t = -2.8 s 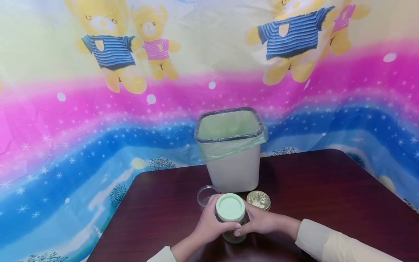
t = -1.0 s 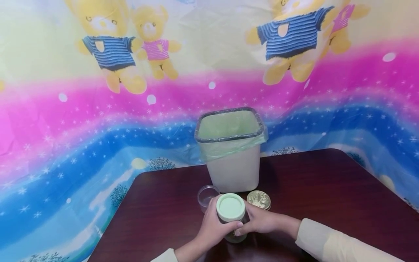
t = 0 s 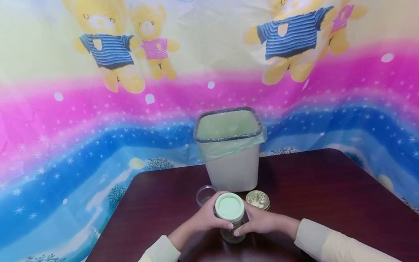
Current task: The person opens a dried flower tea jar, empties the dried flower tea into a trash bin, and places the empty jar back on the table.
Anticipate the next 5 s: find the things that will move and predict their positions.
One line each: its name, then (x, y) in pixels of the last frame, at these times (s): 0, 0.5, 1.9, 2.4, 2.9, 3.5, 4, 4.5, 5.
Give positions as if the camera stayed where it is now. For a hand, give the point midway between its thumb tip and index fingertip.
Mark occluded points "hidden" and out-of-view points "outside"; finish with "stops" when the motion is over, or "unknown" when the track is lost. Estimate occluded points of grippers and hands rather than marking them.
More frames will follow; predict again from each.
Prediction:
mint green jar lid: (230, 207) (228, 205) (202, 206) (199, 212) (203, 221) (204, 225) (205, 223) (206, 225) (205, 227)
left hand: (235, 209) (235, 207) (206, 209) (204, 216) (208, 226) (209, 231) stops

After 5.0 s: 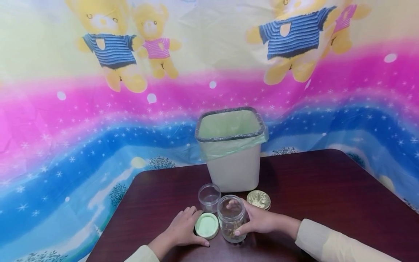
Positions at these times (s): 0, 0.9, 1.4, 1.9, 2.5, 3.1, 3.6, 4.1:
left hand: (208, 230) (213, 215) (231, 217) (236, 215) stops

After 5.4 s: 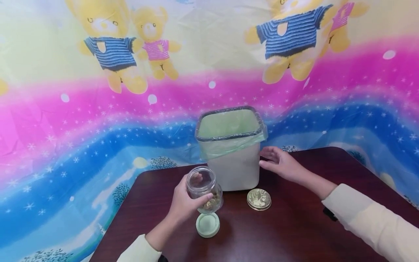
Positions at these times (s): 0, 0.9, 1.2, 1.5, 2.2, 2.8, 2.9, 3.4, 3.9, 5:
clear glass jar: (205, 190) (184, 163) (182, 153) (181, 147) (183, 135) (185, 129) (185, 128) (186, 122) (186, 120) (186, 118)
dried flower tea: (211, 202) (190, 175) (188, 166) (187, 159) (183, 149) (185, 144) hidden hidden hidden hidden
left hand: (208, 184) (187, 156) (184, 146) (185, 139) (188, 127) (193, 120) (193, 120) (195, 118) (196, 119) (199, 118)
right hand: (265, 155) (269, 112) (255, 119) stops

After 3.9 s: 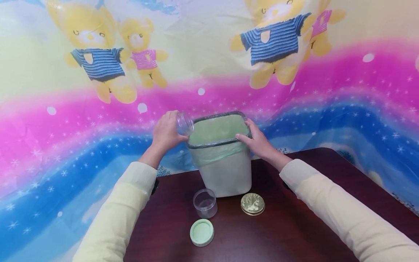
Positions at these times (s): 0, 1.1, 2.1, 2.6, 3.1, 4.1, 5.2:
clear glass jar: (175, 127) (175, 125) (175, 124) (177, 123) (180, 123) (182, 121) (185, 119)
left hand: (185, 126) (188, 125) (190, 122) (192, 124) (193, 125) (195, 126) (198, 124)

